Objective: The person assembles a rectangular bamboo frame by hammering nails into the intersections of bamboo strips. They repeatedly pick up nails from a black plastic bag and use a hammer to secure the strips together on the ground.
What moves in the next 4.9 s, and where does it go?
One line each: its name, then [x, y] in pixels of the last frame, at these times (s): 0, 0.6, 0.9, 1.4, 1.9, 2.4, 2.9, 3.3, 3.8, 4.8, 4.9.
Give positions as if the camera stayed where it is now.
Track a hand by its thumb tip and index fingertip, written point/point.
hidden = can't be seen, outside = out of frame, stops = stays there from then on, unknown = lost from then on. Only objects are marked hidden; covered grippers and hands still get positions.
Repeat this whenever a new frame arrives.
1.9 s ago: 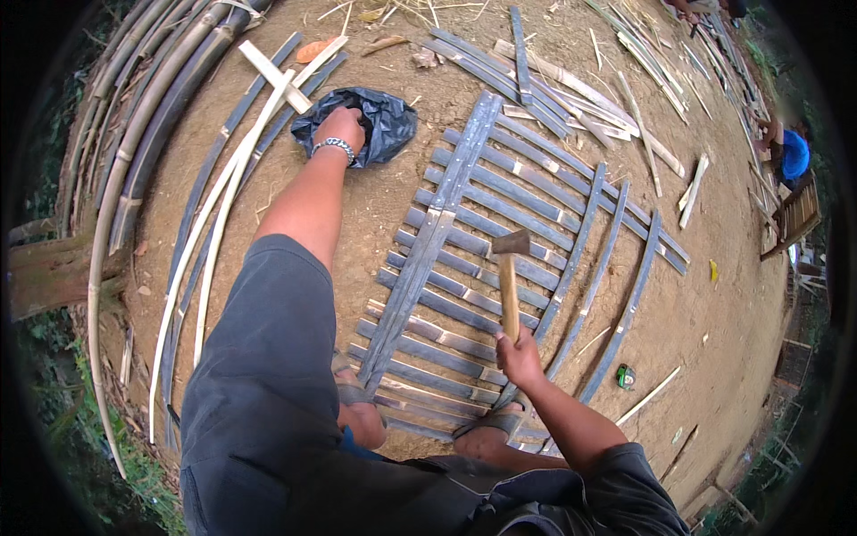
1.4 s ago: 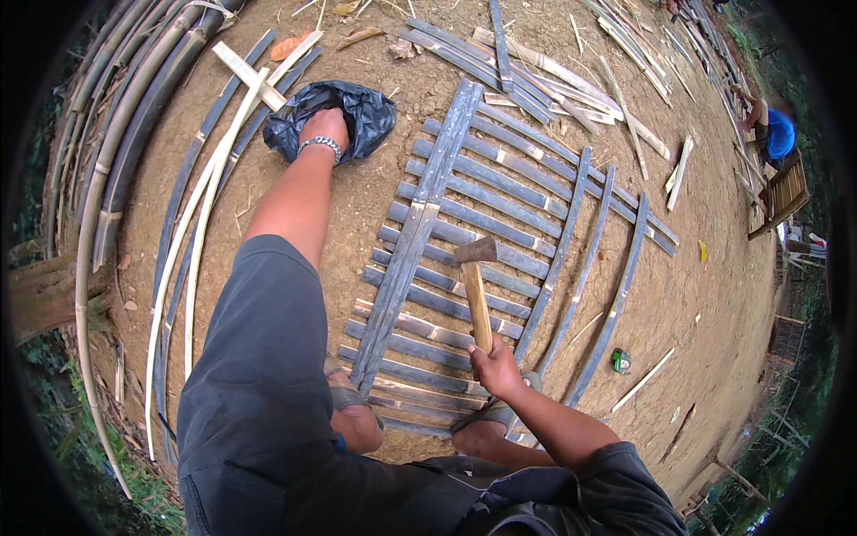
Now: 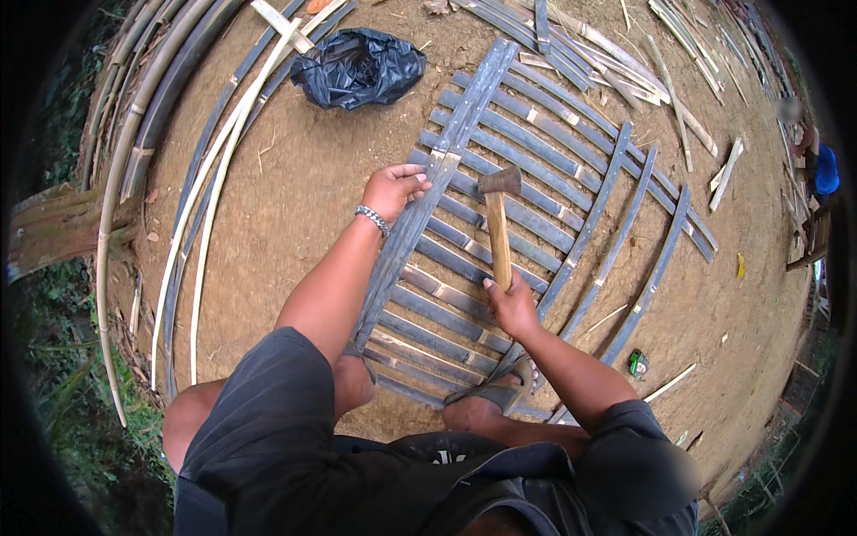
wooden-handled hatchet hammer: [498, 222] [497, 230] [487, 239] [482, 245] stops
small metal nail: [423, 180] [397, 187] [397, 188] [398, 189] [392, 191] [393, 185] [391, 184] [401, 187] [400, 189] [430, 200] [431, 202]
left hand: [423, 173]/[425, 171] [399, 187]/[395, 186] [401, 189]/[397, 189] [402, 190]/[398, 190] [392, 190]/[388, 190] [397, 188]/[392, 179] [398, 185]/[392, 184] [405, 188]/[400, 185] [404, 188]/[397, 188] [430, 202]/[425, 199] [431, 205]/[427, 201]
right hand: [485, 280]/[492, 277] [498, 288]/[508, 277] [489, 298]/[498, 286] stops

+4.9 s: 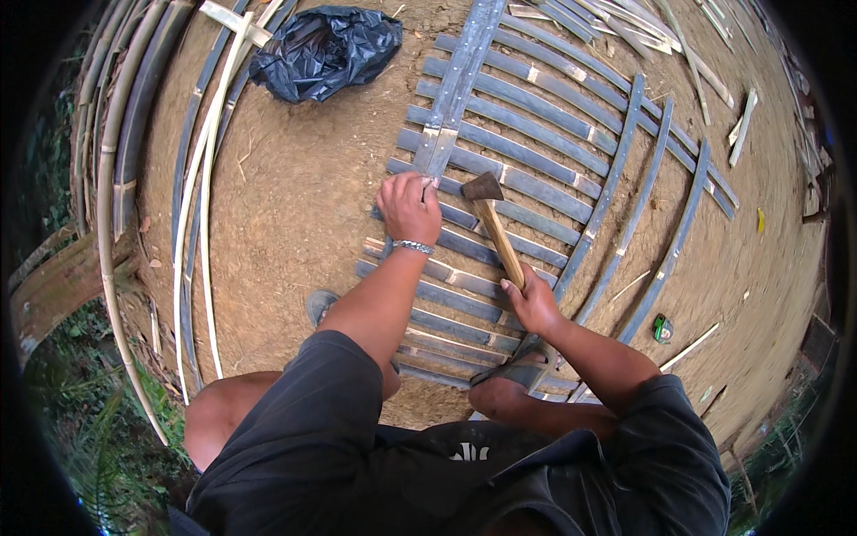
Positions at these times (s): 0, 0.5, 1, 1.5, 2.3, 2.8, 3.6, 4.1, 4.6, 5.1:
wooden-handled hatchet hammer: [493, 224] [478, 216] [485, 213] [477, 212] [500, 193] [471, 219] [513, 151] [509, 134] stops
left hand: [432, 186]/[426, 182] [436, 192]/[431, 186] [435, 193]/[432, 188] [434, 194]/[430, 188] [415, 187]/[397, 174] [400, 183]/[386, 170] [402, 183]/[388, 170] [384, 157]/[361, 146] [324, 45]/[324, 45] [329, 36]/[324, 38]
right hand: [504, 282]/[511, 266] [505, 269]/[508, 241] [511, 263]/[513, 236] [513, 262]/[511, 234] [521, 248]/[521, 220] [514, 257]/[507, 228] [519, 212]/[526, 190] [502, 190]/[506, 188] stops

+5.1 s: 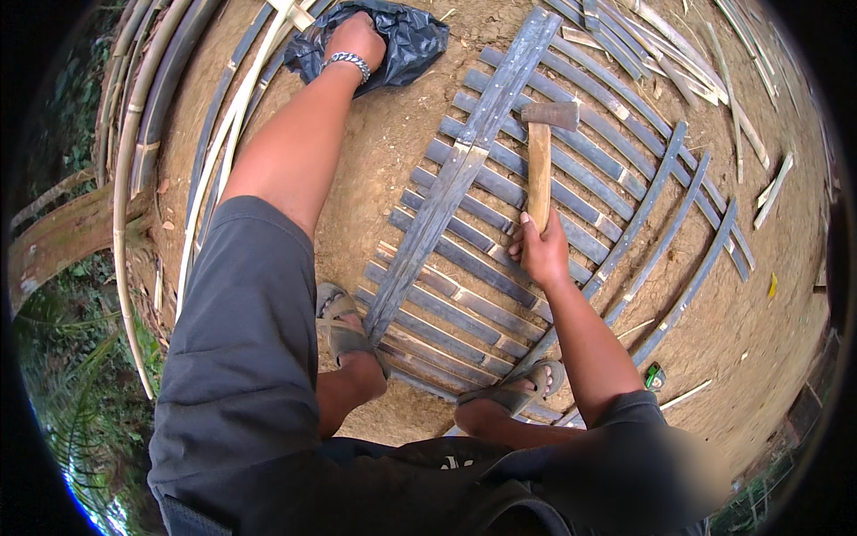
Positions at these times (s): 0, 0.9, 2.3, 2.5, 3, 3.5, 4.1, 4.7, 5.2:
wooden-handled hatchet hammer: [540, 158] [538, 156] [575, 186] [596, 211] [515, 185] [502, 217] [492, 215] [495, 228] [505, 222]
small metal nail: hidden [429, 197] [445, 200] [445, 199] [452, 197] [455, 192] stops
left hand: [371, 29]/[367, 30] [430, 199]/[426, 188] [447, 201]/[441, 199] [447, 202]/[440, 200] [455, 199]/[448, 199] [457, 193]/[451, 193] stops
right hand: [523, 214]/[528, 215] [522, 214]/[525, 213] [562, 251]/[563, 247] [581, 278]/[582, 274] [507, 258]/[518, 241] [518, 286]/[527, 259] [506, 283]/[517, 256] [514, 283]/[523, 256] [516, 283]/[525, 254]

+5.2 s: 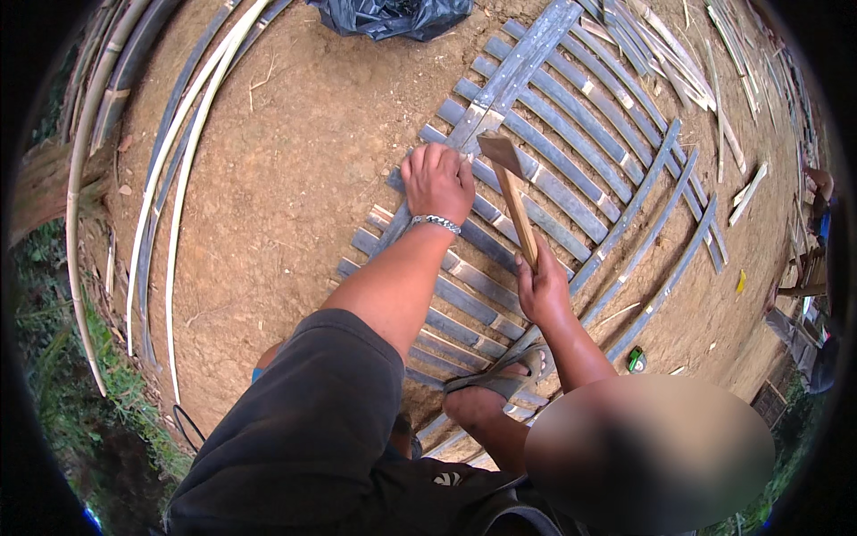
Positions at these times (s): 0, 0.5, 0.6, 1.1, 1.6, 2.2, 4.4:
wooden-handled hatchet hammer: [510, 194] [499, 190] [511, 193] [512, 67] [495, 49] [508, 188] [494, 192]
left hand: [463, 164]/[458, 161] [466, 166]/[458, 164] [465, 163]/[458, 162] [459, 162]/[453, 148] [413, 147]/[386, 139] [422, 153]/[400, 130] [428, 148]/[416, 125]
right hand: [519, 258]/[529, 229] [517, 255]/[526, 227] [519, 257]/[529, 228] [489, 144]/[524, 115] [472, 124]/[517, 89] [517, 250]/[527, 216] [503, 254]/[515, 225]

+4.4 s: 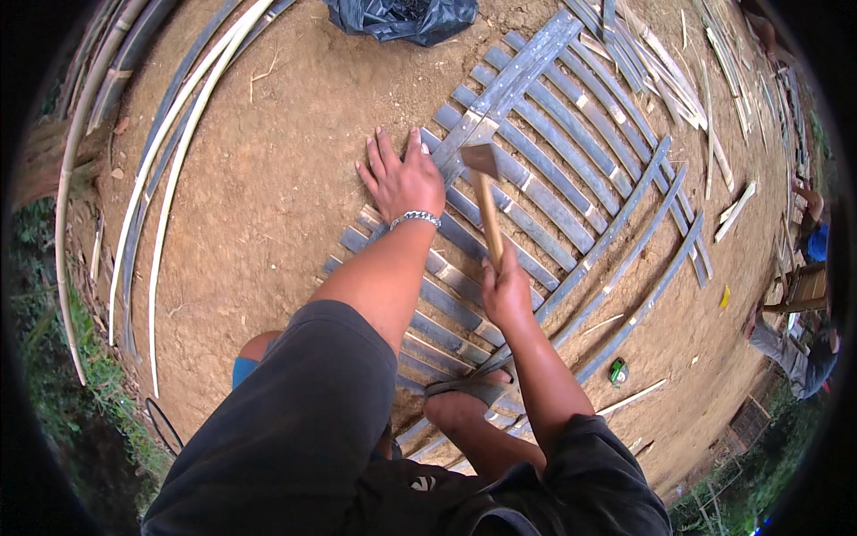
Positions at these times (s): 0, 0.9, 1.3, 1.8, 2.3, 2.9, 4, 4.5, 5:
wooden-handled hatchet hammer: [485, 197] [546, 163] [543, 205] [530, 242] [513, 241] [516, 234] [481, 234] [477, 224] [479, 191]
left hand: [423, 149]/[413, 126] [417, 160]/[399, 135] [417, 159]/[399, 135] [391, 53]/[380, 36] outside outside [436, 151]/[433, 147] [442, 153]/[437, 150] [443, 156]/[440, 152]
right hand: [490, 258]/[504, 230] [506, 207]/[521, 200] [509, 253]/[523, 245] [492, 287]/[509, 277] [470, 285]/[486, 276] [472, 283]/[489, 272] [450, 291]/[469, 275] [451, 282]/[471, 264] [477, 253]/[495, 225]

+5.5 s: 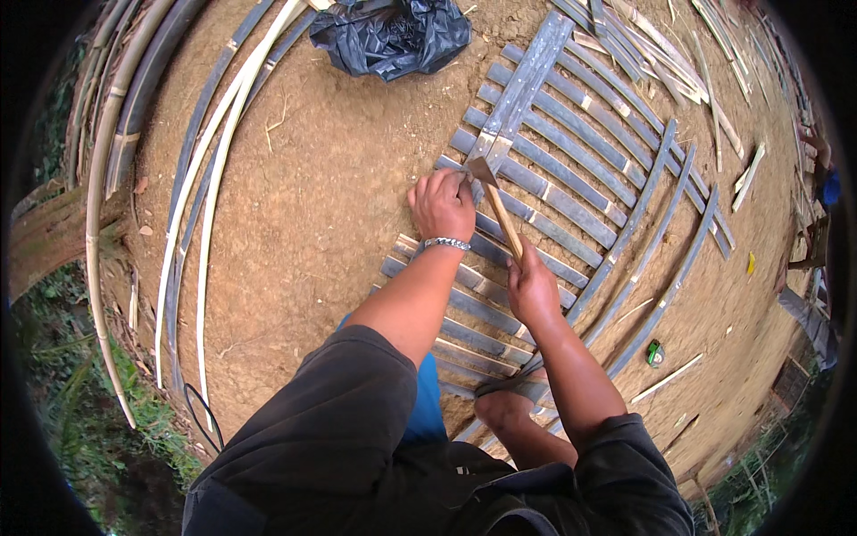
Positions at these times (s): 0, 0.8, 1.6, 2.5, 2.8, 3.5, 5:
wooden-handled hatchet hammer: [494, 204] [514, 208] [502, 213] [507, 202] [499, 197] [622, 352] [596, 351]
left hand: [463, 180]/[461, 177] [465, 181]/[461, 176] [427, 174]/[410, 159] [426, 173]/[411, 159] [426, 174]/[411, 159] [412, 138]/[391, 126] [406, 150]/[398, 159]
right hand: [511, 261]/[521, 233] [518, 265]/[530, 236] [516, 265]/[523, 235] [520, 258]/[523, 227] [519, 257]/[522, 224] [621, 396]/[630, 375] [608, 388]/[615, 367]

